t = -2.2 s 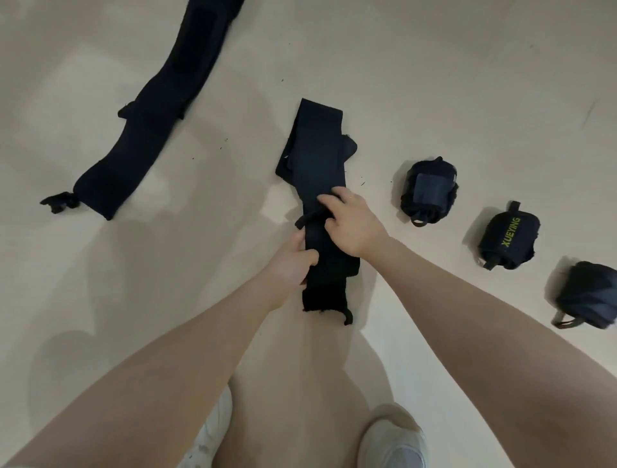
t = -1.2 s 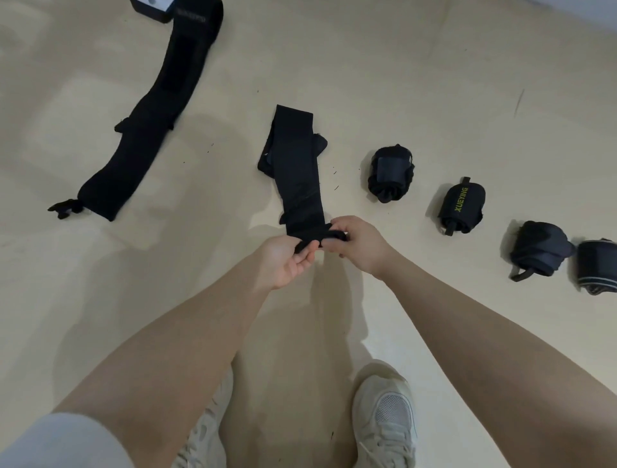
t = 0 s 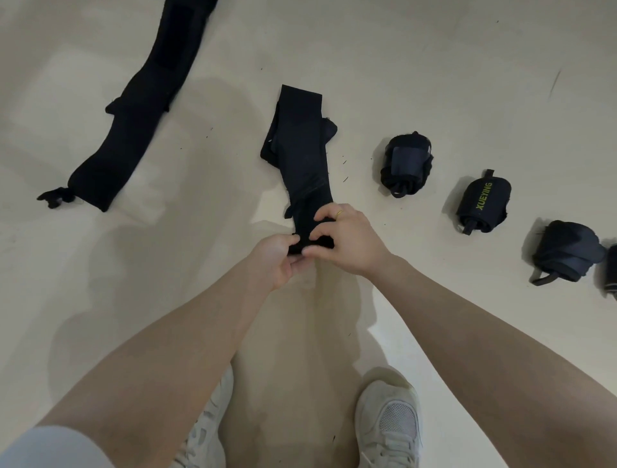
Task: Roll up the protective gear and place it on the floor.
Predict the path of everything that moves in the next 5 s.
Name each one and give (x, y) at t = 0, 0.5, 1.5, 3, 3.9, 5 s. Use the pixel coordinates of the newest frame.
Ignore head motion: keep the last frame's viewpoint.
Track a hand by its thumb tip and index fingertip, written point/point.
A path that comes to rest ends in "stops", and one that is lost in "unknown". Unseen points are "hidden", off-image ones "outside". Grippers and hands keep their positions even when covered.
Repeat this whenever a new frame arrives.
black wrist wrap with white logo: (304, 171) (307, 180) (312, 188) (324, 169) (290, 150) (279, 143)
left hand: (299, 241)/(309, 238) (299, 225)/(319, 224) (297, 231)/(305, 218) (331, 146)/(339, 146) (265, 131)/(273, 119) (277, 133)/(286, 119)
right hand: (306, 246)/(312, 238) (314, 230)/(319, 231) (314, 224)/(314, 217) (353, 121)/(334, 129) (330, 204)/(330, 173) (299, 120)/(311, 90)

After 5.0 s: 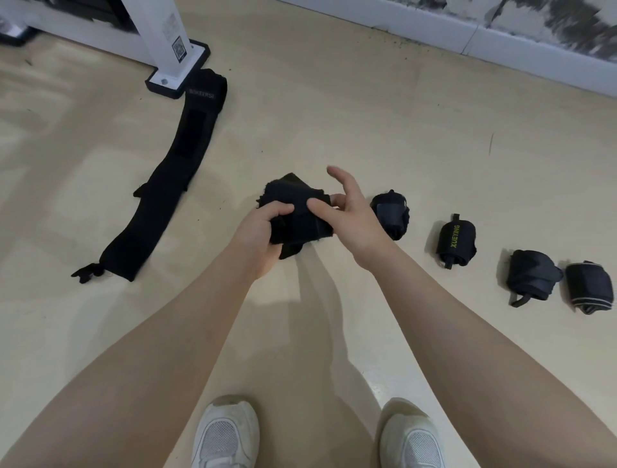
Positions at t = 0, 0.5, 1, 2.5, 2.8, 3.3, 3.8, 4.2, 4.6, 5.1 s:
black wrist wrap with white logo: (295, 214) (312, 220) (334, 192) (346, 179) (349, 213) (330, 250) (326, 268) (317, 256) (298, 263) (319, 250)
left hand: (292, 207)/(297, 196) (299, 213)/(312, 201) (325, 186)/(342, 182) (342, 191)/(344, 184) (341, 217)/(354, 211) (316, 263)/(324, 253) (310, 276)/(319, 267) (289, 270)/(303, 260) (290, 262)/(302, 240) (301, 253)/(322, 225)
right hand: (311, 198)/(316, 177) (319, 206)/(314, 209) (342, 197)/(348, 198) (360, 177)/(342, 185) (349, 196)/(344, 209) (361, 196)/(334, 227) (333, 233)/(326, 234) (372, 205)/(356, 199) (354, 219)/(341, 240) (341, 213)/(338, 198)

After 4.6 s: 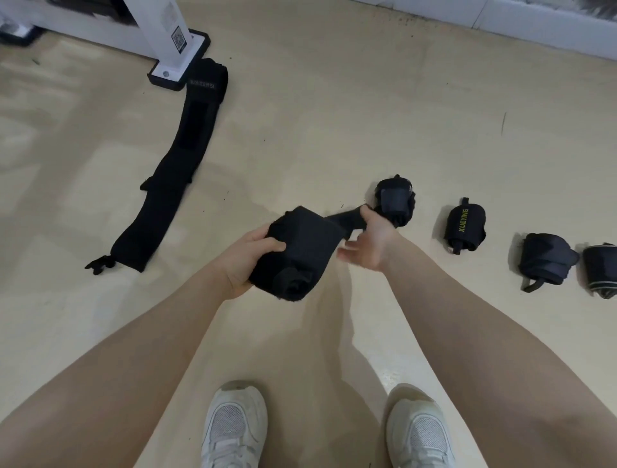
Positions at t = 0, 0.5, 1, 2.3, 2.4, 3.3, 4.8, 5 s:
black wrist wrap with white logo: (299, 251) (320, 237) (302, 222) (337, 219) (334, 212) (331, 211) (309, 234) (305, 231)
left hand: (289, 250)/(301, 227) (301, 240)/(322, 211) (289, 227)/(299, 192) (325, 222)/(335, 204) (317, 217)/(327, 203) (315, 222)/(328, 193) (305, 211)/(314, 209) (302, 217)/(314, 216)
right hand: (356, 206)/(344, 227) (341, 199)/(339, 184) (313, 224)/(324, 183) (345, 209)/(336, 194) (345, 195)/(330, 191) (332, 203)/(328, 193) (318, 229)/(313, 207) (311, 227)/(314, 210)

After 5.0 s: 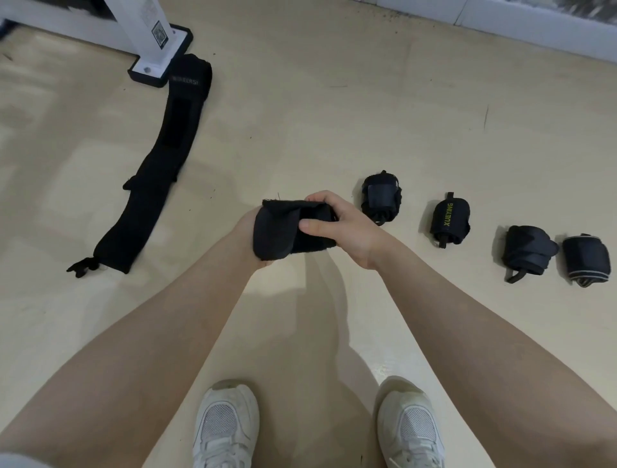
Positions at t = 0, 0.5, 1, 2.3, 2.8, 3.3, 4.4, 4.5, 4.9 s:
black wrist wrap with white logo: (291, 228) (319, 214) (304, 191) (314, 179) (314, 192) stops
black wrist wrap with grey stripes: (159, 167) (159, 167) (159, 167) (159, 167) (159, 167) (163, 164) (162, 154) (170, 162) (199, 174)
left hand: (289, 214)/(300, 212) (327, 213)/(322, 196) (305, 175)/(303, 178) (323, 177)/(315, 174) (295, 193)/(280, 197) (151, 212)/(144, 201) (111, 179)/(109, 169) (127, 185)/(131, 176) (142, 182)/(147, 178)
right hand: (297, 223)/(301, 206) (323, 191)/(325, 200) (314, 162)/(304, 165) (325, 186)/(326, 182) (326, 193)/(325, 184) (241, 185)/(226, 181) (140, 197)/(130, 169) (158, 217)/(158, 199) (195, 204)/(211, 197)

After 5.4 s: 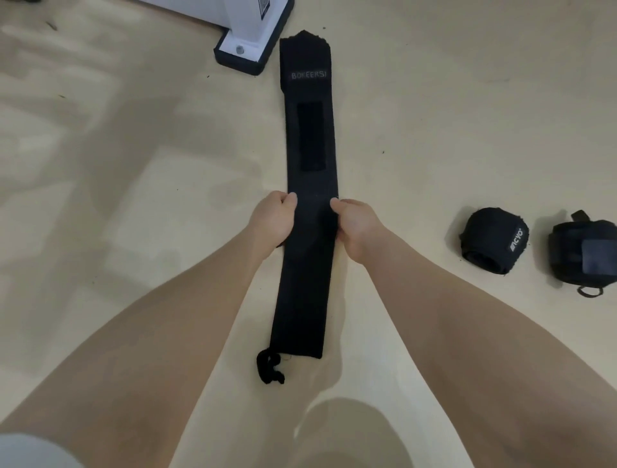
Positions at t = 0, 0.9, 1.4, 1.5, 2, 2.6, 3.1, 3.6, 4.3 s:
black wrist wrap with grey stripes: (310, 198) (276, 191) (261, 211) (263, 214) (243, 212) (249, 208) (251, 212) (255, 219) (256, 235)
left hand: (290, 193)/(292, 203) (263, 205)/(254, 177) (292, 267)/(303, 281) (308, 303)/(308, 296) (295, 317)/(302, 317) (281, 308)/(284, 301) (278, 323)/(288, 313) (285, 326)/(287, 314) (281, 340)/(292, 317)
right hand: (329, 203)/(330, 205) (327, 245)/(337, 235) (308, 307)/(334, 284) (296, 316)/(326, 296) (335, 321)/(301, 322) (303, 308)/(317, 279) (302, 320)/(295, 316) (304, 325)/(306, 315) (314, 364)/(318, 362)

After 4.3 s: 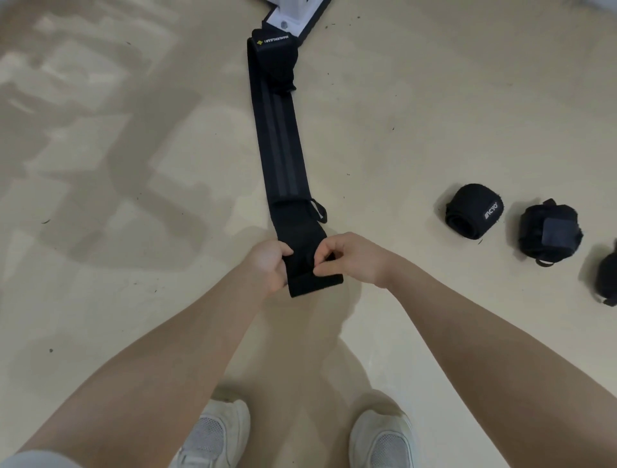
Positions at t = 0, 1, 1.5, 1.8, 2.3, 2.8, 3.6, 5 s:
black wrist wrap with grey stripes: (284, 162) (284, 155) (295, 171) (292, 173) (296, 178) (299, 182) (322, 197) (337, 229)
left hand: (289, 257)/(299, 246) (296, 253)/(303, 247) (298, 235)/(302, 242) (300, 263)/(306, 258) (297, 258)/(298, 254) (305, 253)/(310, 256) (314, 241)/(316, 245) (334, 262)/(326, 251)
right hand: (314, 271)/(317, 268) (305, 253)/(310, 235) (311, 241)/(327, 248) (300, 259)/(306, 253) (308, 256)/(306, 251) (309, 239)/(314, 246) (312, 238)/(340, 235) (345, 275)/(337, 273)

